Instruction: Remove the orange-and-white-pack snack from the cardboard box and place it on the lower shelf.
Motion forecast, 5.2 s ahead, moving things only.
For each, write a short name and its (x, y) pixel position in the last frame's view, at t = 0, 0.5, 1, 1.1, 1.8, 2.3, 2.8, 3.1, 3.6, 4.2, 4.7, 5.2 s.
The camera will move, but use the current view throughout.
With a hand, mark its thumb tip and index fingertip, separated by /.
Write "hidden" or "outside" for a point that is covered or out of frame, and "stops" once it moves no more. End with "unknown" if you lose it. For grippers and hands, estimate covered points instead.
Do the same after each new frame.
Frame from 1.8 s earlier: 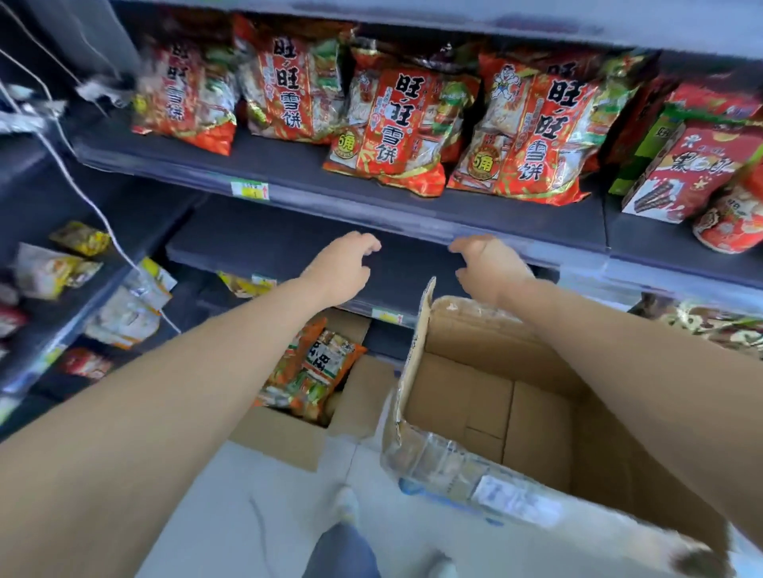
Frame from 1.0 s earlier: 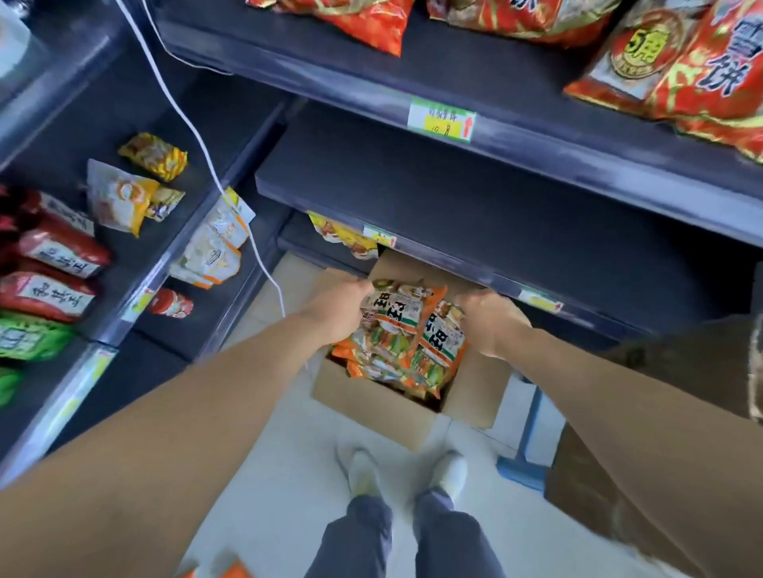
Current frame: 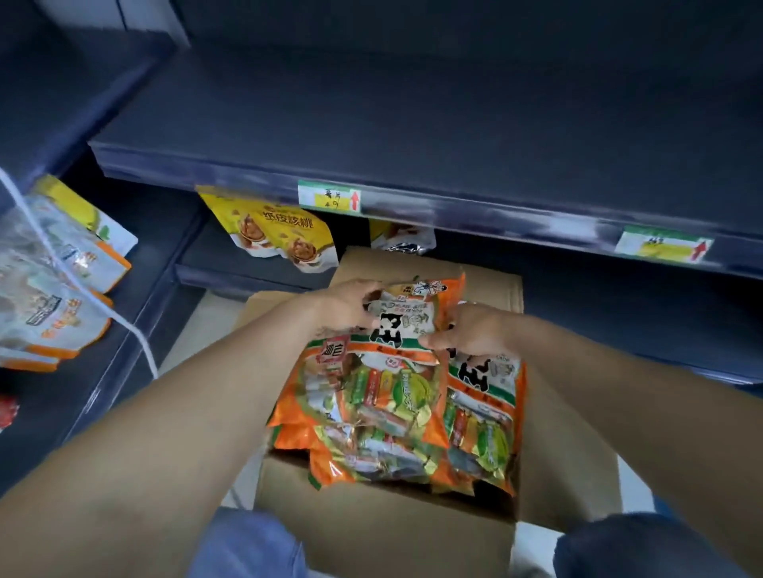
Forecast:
orange-and-white rice cracker pack: (376, 367) (380, 368) (374, 322) (383, 303) (567, 49) outside (718, 4) outside (688, 26) stops
orange-and-white rice cracker pack: (483, 408) (483, 408) (483, 408) (483, 408) (483, 408) (483, 408) (483, 408) (483, 408) (483, 408) (438, 391) (424, 401) (371, 382)
left hand: (379, 322)/(382, 281) (386, 306)/(376, 296) (376, 234)/(347, 248) (368, 193)/(341, 213) outside (642, 19)/outside (649, 23)/outside (631, 45)/(635, 5) (461, 267)/(469, 267) (420, 370)/(383, 304) (387, 352)/(375, 346) (334, 288)/(342, 294)
right hand: (418, 340)/(434, 337) (419, 333)/(424, 305) (427, 333)/(442, 312) (428, 292)/(456, 278) (603, 60)/(607, 64) outside outside outside (497, 233)/(491, 229) (463, 363)/(497, 317) (461, 370)/(480, 364) (411, 357)/(419, 340)

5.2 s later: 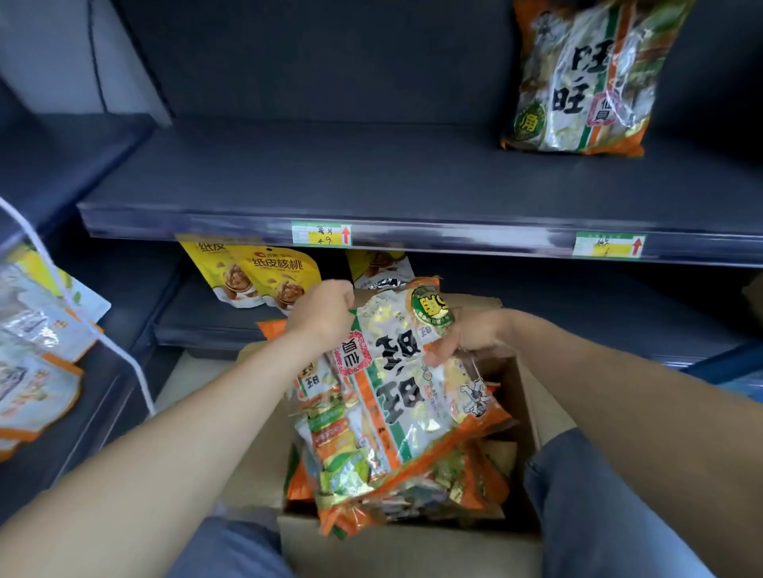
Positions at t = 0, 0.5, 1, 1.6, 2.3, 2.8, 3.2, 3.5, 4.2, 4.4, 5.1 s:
orange-and-white rice cracker pack: (384, 399) (374, 253) (534, 125) (583, 103) (586, 95) (586, 104) stops
orange-and-white rice cracker pack: (435, 489) (435, 489) (435, 489) (435, 489) (435, 489) (435, 489) (379, 429) (382, 429) (397, 409) (393, 384) (399, 175)
left hand: (338, 312)/(348, 314) (335, 155)/(325, 152) (501, 107)/(451, 65) (538, 92)/(524, 33) (518, 117)/(508, 96) (365, 355)/(354, 360) (346, 393)/(333, 389) (352, 394)/(338, 390) (361, 366)/(342, 383) (356, 346)/(293, 319) (356, 194)/(348, 158)
right hand: (419, 366)/(422, 354) (432, 238)/(425, 219) (599, 118)/(620, 87) (632, 109)/(654, 92) (602, 147)/(608, 148) (427, 355)/(436, 358) (417, 402)/(438, 399) (408, 402)/(429, 401) (417, 392)/(426, 371) (417, 352)/(407, 328) (422, 115)/(423, 68)

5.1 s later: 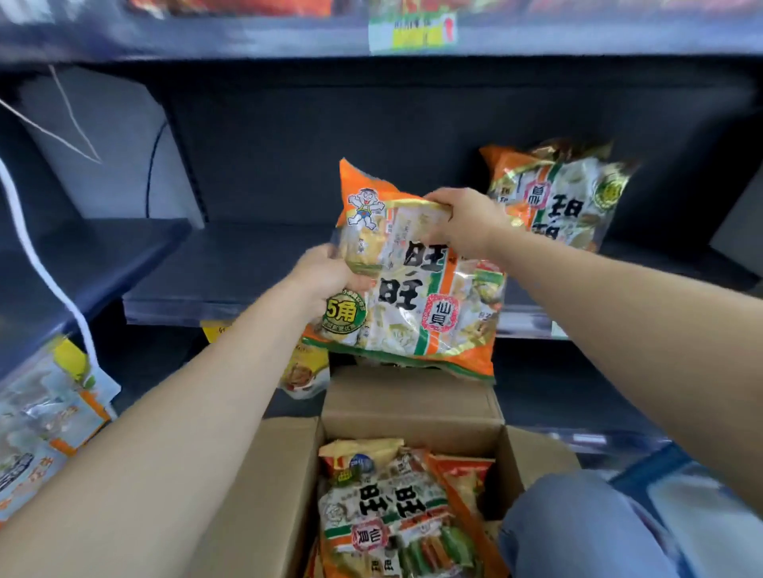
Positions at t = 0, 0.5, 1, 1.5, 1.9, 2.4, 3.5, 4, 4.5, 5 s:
orange-and-white rice cracker pack: (411, 280) (521, 210) (528, 216) (532, 212) (474, 241) stops
orange-and-white rice cracker pack: (399, 522) (399, 522) (399, 522) (399, 522) (399, 522) (405, 535) (385, 456) (377, 316) (503, 216) (534, 235)
left hand: (372, 289)/(365, 262) (477, 223)/(463, 206) (484, 233)/(478, 214) (471, 245)/(451, 227) (403, 396)/(398, 388) (359, 520)/(345, 513) (331, 485)/(327, 490) (331, 342)/(320, 327) (472, 244)/(434, 239) (505, 264)/(470, 240)
right hand: (422, 233)/(421, 201) (539, 217)/(589, 208) (551, 248)/(596, 217) (546, 264)/(555, 243) (438, 384)/(432, 386) (430, 511)/(447, 496) (395, 420)/(373, 401) (384, 280)/(365, 274) (525, 174)/(499, 171) (557, 245)/(593, 237)

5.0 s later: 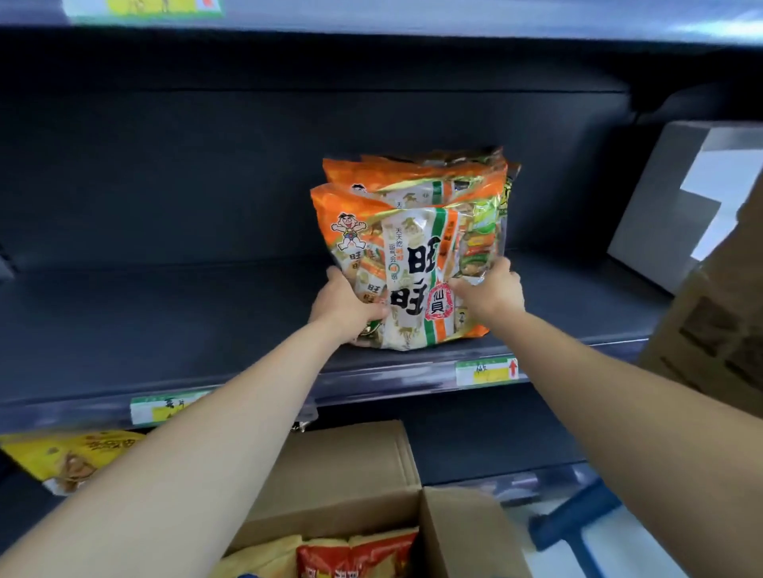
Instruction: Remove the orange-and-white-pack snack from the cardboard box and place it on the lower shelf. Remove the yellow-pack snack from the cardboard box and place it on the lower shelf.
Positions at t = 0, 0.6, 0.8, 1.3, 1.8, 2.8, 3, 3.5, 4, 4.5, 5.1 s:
orange-and-white rice cracker pack: (415, 272) (441, 261) (444, 257) (453, 258) stops
yellow potato chip bag: outside outside outside outside outside outside outside outside outside (75, 273) (145, 261)
yellow potato chip bag: outside outside outside outside outside outside outside outside (31, 409) (193, 261) (241, 243)
left hand: (390, 306)/(349, 278) (407, 294)/(375, 267) (386, 299)/(356, 282) (272, 492)/(267, 484) outside outside outside outside/(91, 531) outside (32, 289)/(49, 274) (150, 255)/(120, 262)
right hand: (449, 277)/(489, 262) (483, 282)/(512, 280) (465, 291)/(486, 287) (308, 450)/(321, 455) outside outside/(371, 529) outside/(361, 529) (305, 550)/(301, 468) (210, 347)/(240, 288) (237, 265)/(271, 226) (264, 267)/(297, 230)

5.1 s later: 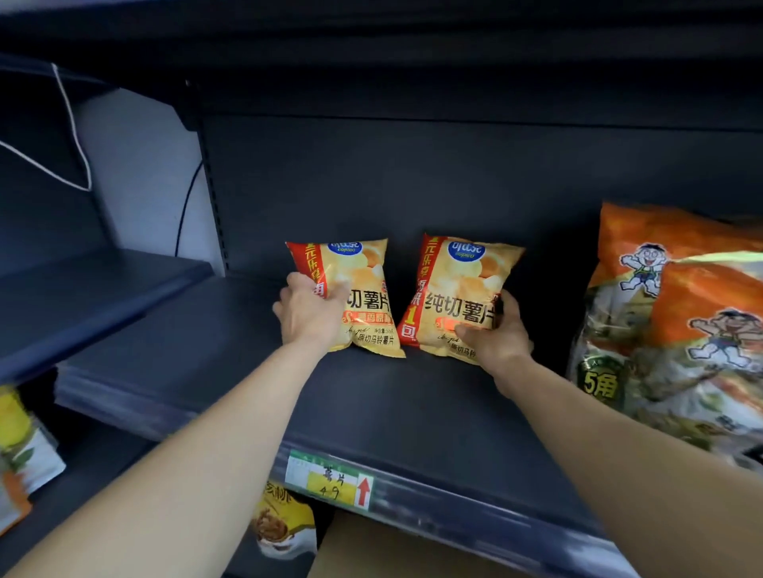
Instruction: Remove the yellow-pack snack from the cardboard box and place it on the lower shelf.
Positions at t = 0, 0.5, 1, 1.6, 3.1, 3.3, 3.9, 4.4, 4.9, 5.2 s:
yellow potato chip bag: (348, 296) (359, 270) (347, 264) (340, 265) hidden hidden (340, 242) stops
yellow potato chip bag: (459, 298) (456, 269) (453, 266) (443, 272) hidden hidden (406, 321) stops
yellow potato chip bag: hidden hidden hidden hidden outside outside outside outside (185, 386) (253, 339)
yellow potato chip bag: hidden hidden hidden hidden outside outside outside outside (465, 392) (448, 378)
left hand: (344, 285)/(315, 285) (355, 301)/(317, 257) (348, 308)/(311, 255) (341, 315)/(339, 297) outside outside outside (150, 573)/outside (155, 280)/(151, 312) (214, 256)/(206, 270)
right hand: (451, 325)/(497, 288) (453, 313)/(482, 278) (456, 321)/(480, 297) (436, 334)/(444, 314) outside outside outside outside (459, 313)/(460, 341) (442, 272)/(432, 294)

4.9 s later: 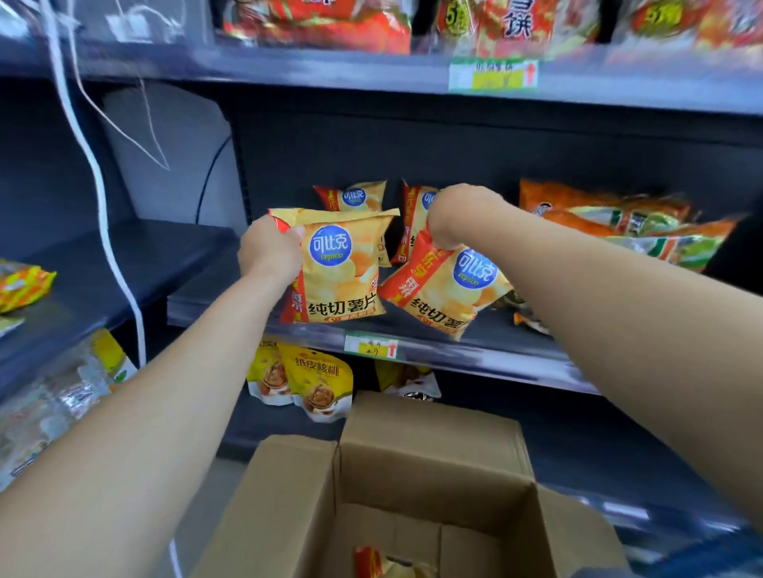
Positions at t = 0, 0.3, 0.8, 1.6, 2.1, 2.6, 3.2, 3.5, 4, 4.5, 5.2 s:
yellow potato chip bag: (334, 267) (336, 261) (344, 262) (362, 259) (357, 253) stops
yellow potato chip bag: (448, 284) (437, 285) (441, 264) (425, 257) (422, 256) (428, 270) stops
yellow potato chip bag: (391, 565) (391, 565) (391, 565) (391, 565) (391, 565) (391, 565) (391, 565) outside outside (391, 528) (338, 348)
yellow potato chip bag: outside outside outside outside outside outside outside outside outside (474, 556) (444, 338)
left hand: (296, 223)/(291, 242) (307, 213)/(297, 223) (323, 214)/(314, 228) (363, 264)/(341, 232) (353, 259)/(332, 229) (385, 288)/(376, 273) (387, 576)/(373, 564) outside outside (398, 525)/(374, 502) (338, 355)/(317, 327)
right hand: (451, 230)/(454, 237) (440, 216)/(437, 225) (426, 209)/(424, 200) (433, 284)/(467, 245) (424, 282)/(471, 257) (447, 304)/(457, 291) outside outside/(506, 577) outside (476, 522)/(473, 505) (462, 307)/(475, 303)

